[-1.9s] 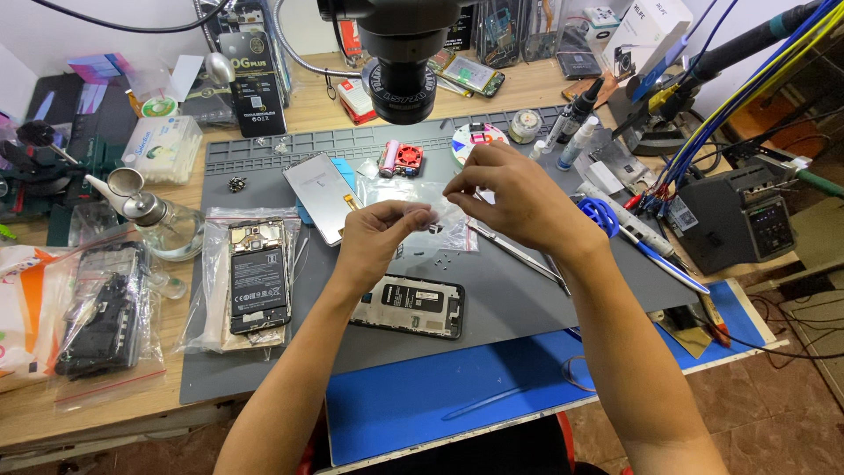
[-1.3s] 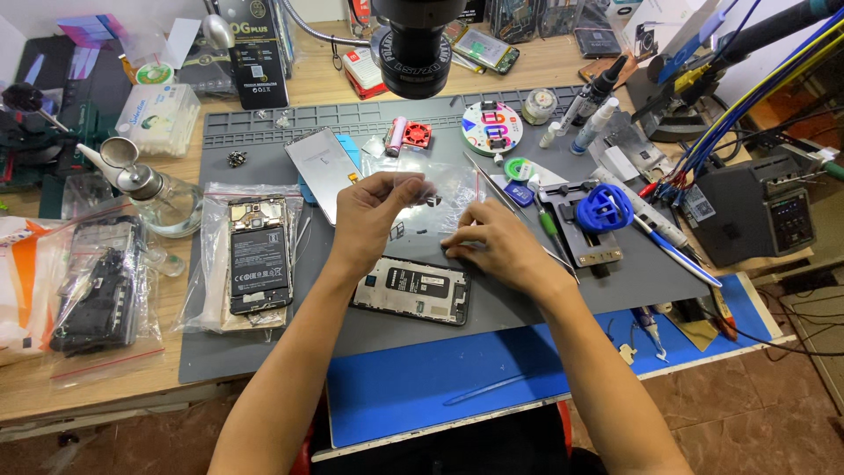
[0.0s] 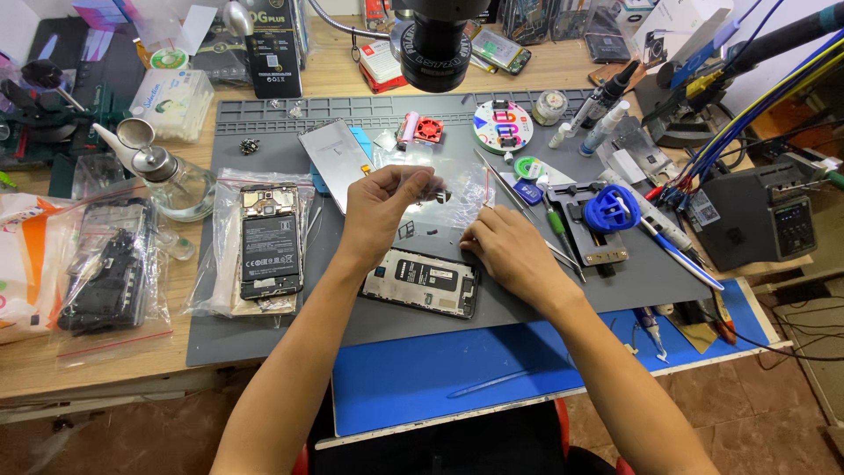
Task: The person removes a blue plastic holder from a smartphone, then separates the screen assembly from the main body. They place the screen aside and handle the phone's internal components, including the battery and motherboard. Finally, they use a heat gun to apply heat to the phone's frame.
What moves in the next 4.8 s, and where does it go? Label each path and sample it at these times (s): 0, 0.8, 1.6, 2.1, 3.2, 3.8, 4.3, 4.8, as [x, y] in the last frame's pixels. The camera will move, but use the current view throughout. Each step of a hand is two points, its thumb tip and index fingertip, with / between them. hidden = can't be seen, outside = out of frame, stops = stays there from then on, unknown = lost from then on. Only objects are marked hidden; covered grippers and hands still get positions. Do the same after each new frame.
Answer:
clear plastic bag with small parts: [425, 202] [434, 208] [428, 200] [426, 198] [437, 206] [431, 202] [437, 201] [458, 189]
left hand: [429, 175]/[434, 168] [448, 193]/[444, 186] [432, 178]/[431, 171] [431, 174]/[431, 169] [446, 191]/[445, 182] [426, 174]/[435, 170] [429, 178]/[439, 174] [452, 212]/[448, 176]
right hand: [464, 244]/[477, 240] [464, 168]/[471, 166] [469, 230]/[469, 225] [456, 239]/[464, 236] [471, 160]/[472, 163] [493, 181]/[490, 175] [470, 199]/[478, 158] [502, 167]/[492, 164]

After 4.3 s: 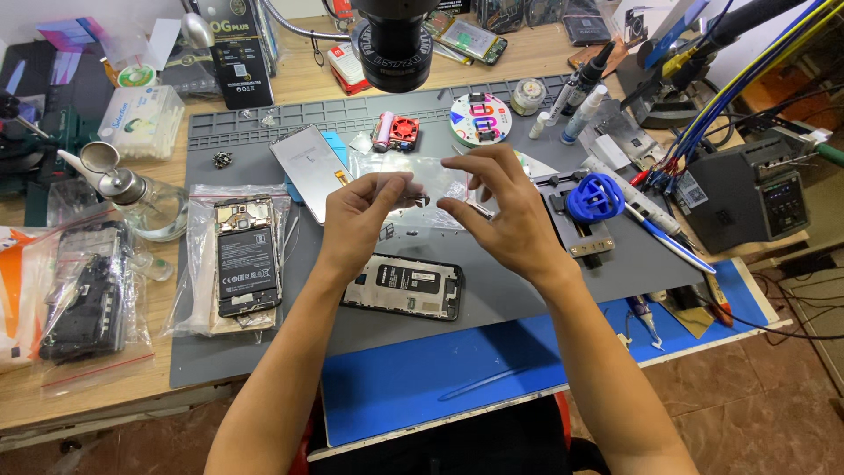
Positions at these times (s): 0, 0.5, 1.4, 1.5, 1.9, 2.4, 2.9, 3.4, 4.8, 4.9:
clear plastic bag with small parts: [410, 203] [431, 190] [427, 198] [428, 199] [422, 202] [420, 202] [414, 203] [418, 203] stops
left hand: [400, 181]/[411, 175] [426, 213]/[421, 177] [403, 197]/[409, 190] [415, 209]/[412, 190] [414, 210]/[412, 200] [411, 206]/[410, 195] [405, 201]/[406, 191] [406, 200]/[407, 192] [419, 221]/[415, 201] [418, 220]/[413, 201]
right hand: [441, 201]/[445, 158] [472, 165]/[462, 162] [449, 205]/[432, 210] [446, 215]/[434, 203] [428, 223]/[426, 208] [426, 236]/[421, 213] [434, 241]/[422, 228] [428, 238]/[426, 226] [422, 231]/[427, 220] [418, 231]/[424, 217]

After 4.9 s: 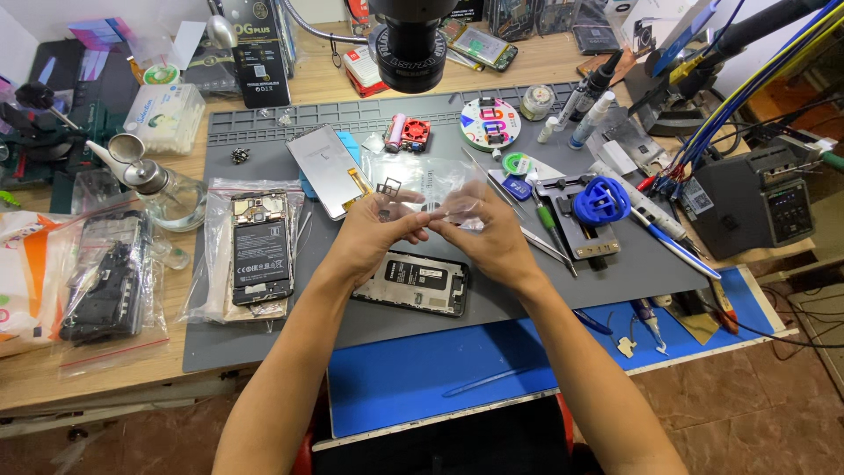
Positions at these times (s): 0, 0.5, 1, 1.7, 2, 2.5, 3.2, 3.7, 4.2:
clear plastic bag with small parts: [427, 194] [426, 190] [401, 168] [432, 178] [456, 167] [432, 183] stops
gray electric screwdriver: [638, 201] [638, 201] [638, 201] [638, 201] [638, 201] [638, 201] [632, 195] [643, 197] [576, 258]
left hand: [428, 217]/[424, 199] [429, 217]/[419, 197] [408, 196]/[398, 180] [424, 203]/[425, 185] [410, 195]/[391, 167] [447, 231]/[450, 228] [382, 240]/[383, 235] [349, 268]/[348, 254] [341, 267]/[343, 259]
right hand: [428, 227]/[434, 214] [431, 232]/[435, 222] [455, 239]/[460, 234] [478, 187]/[470, 174] [497, 164]/[491, 166] [487, 230]/[484, 228] [676, 203]/[675, 191] [650, 214]/[661, 198] [531, 282]/[549, 268]

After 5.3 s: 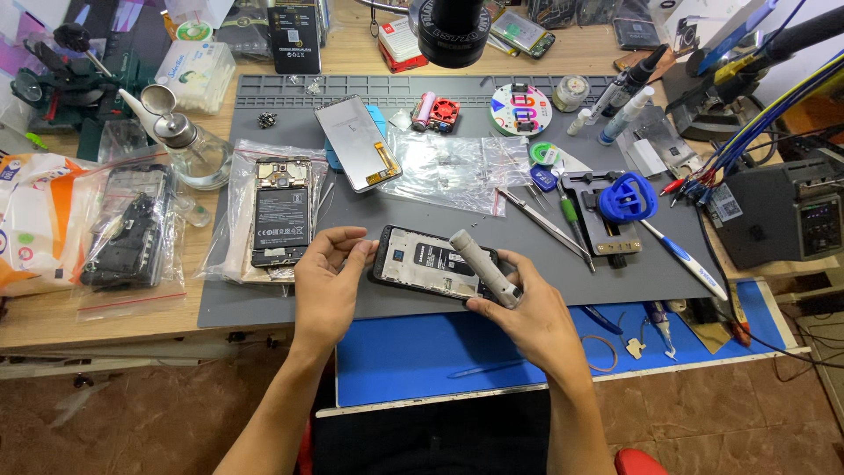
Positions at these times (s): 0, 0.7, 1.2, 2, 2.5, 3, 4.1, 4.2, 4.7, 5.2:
gray electric screwdriver: [484, 269] [495, 280] [515, 258] [528, 195] [564, 197] [529, 199] [423, 166] [423, 166] [417, 171] [413, 174]
left hand: [366, 242]/[366, 233] [363, 243]/[359, 234] [369, 243]/[367, 238] [393, 251]/[384, 240] [408, 264]/[400, 254] [408, 265]/[395, 253] [392, 258]/[395, 220] [390, 257]/[394, 221] [383, 260]/[403, 235] [387, 262]/[409, 246]
right hand: [466, 306]/[499, 257] [484, 297]/[512, 266] [493, 274]/[514, 255] [520, 216]/[520, 207] [476, 211]/[523, 180] [451, 207]/[492, 181] [384, 197]/[399, 170] [382, 199]/[397, 173] [380, 204]/[393, 181] [379, 207]/[391, 192]

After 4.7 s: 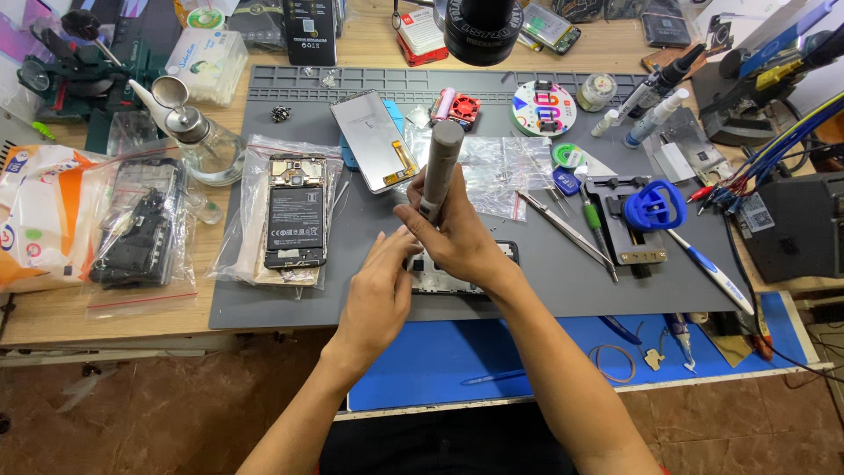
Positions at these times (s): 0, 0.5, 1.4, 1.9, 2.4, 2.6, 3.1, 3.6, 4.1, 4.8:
gray electric screwdriver: [439, 174] [436, 177] [641, 185] [635, 203] [630, 194] [657, 205] [560, 211] [564, 219] [479, 182] [442, 183]
left hand: [401, 265]/[422, 240] [405, 267]/[427, 250] [421, 253]/[433, 240] [487, 230]/[484, 226] [455, 220]/[446, 213] [423, 248]/[408, 238] [409, 258]/[408, 242] [414, 257]/[413, 243] [412, 260]/[418, 246] [397, 253]/[412, 240]
right hand: [400, 208]/[414, 184] [400, 211]/[412, 196] [572, 176]/[600, 173] [581, 188]/[607, 183] [576, 185]/[600, 179] [589, 190]/[621, 185] [477, 214]/[515, 194] [480, 213]/[514, 200] [423, 202]/[448, 183] [400, 218]/[414, 202]

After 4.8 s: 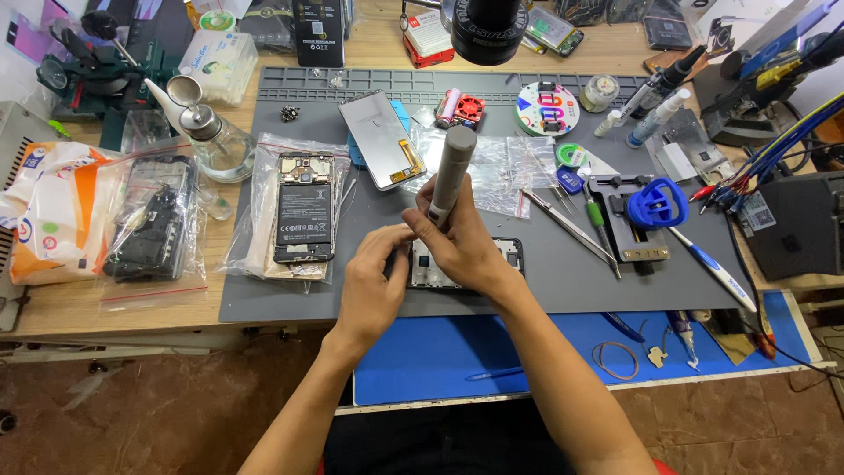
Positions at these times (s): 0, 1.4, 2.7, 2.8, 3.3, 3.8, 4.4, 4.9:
gray electric screwdriver: [450, 178] [650, 193] [625, 190] [622, 190] [614, 191] [511, 172] [497, 168] [495, 171]
left hand: [404, 247]/[419, 234] [462, 227]/[461, 224] [460, 252]/[447, 242] [460, 252]/[446, 243] [454, 253]/[436, 243] [446, 250]/[453, 231] [444, 246]/[456, 224] [411, 237]/[425, 221]
right hand: [408, 212]/[422, 196] [584, 193]/[611, 186] [546, 197]/[572, 183] [540, 199]/[566, 185] [522, 199]/[549, 186] [458, 192]/[476, 183] [451, 193]/[467, 181] [449, 199]/[462, 185]

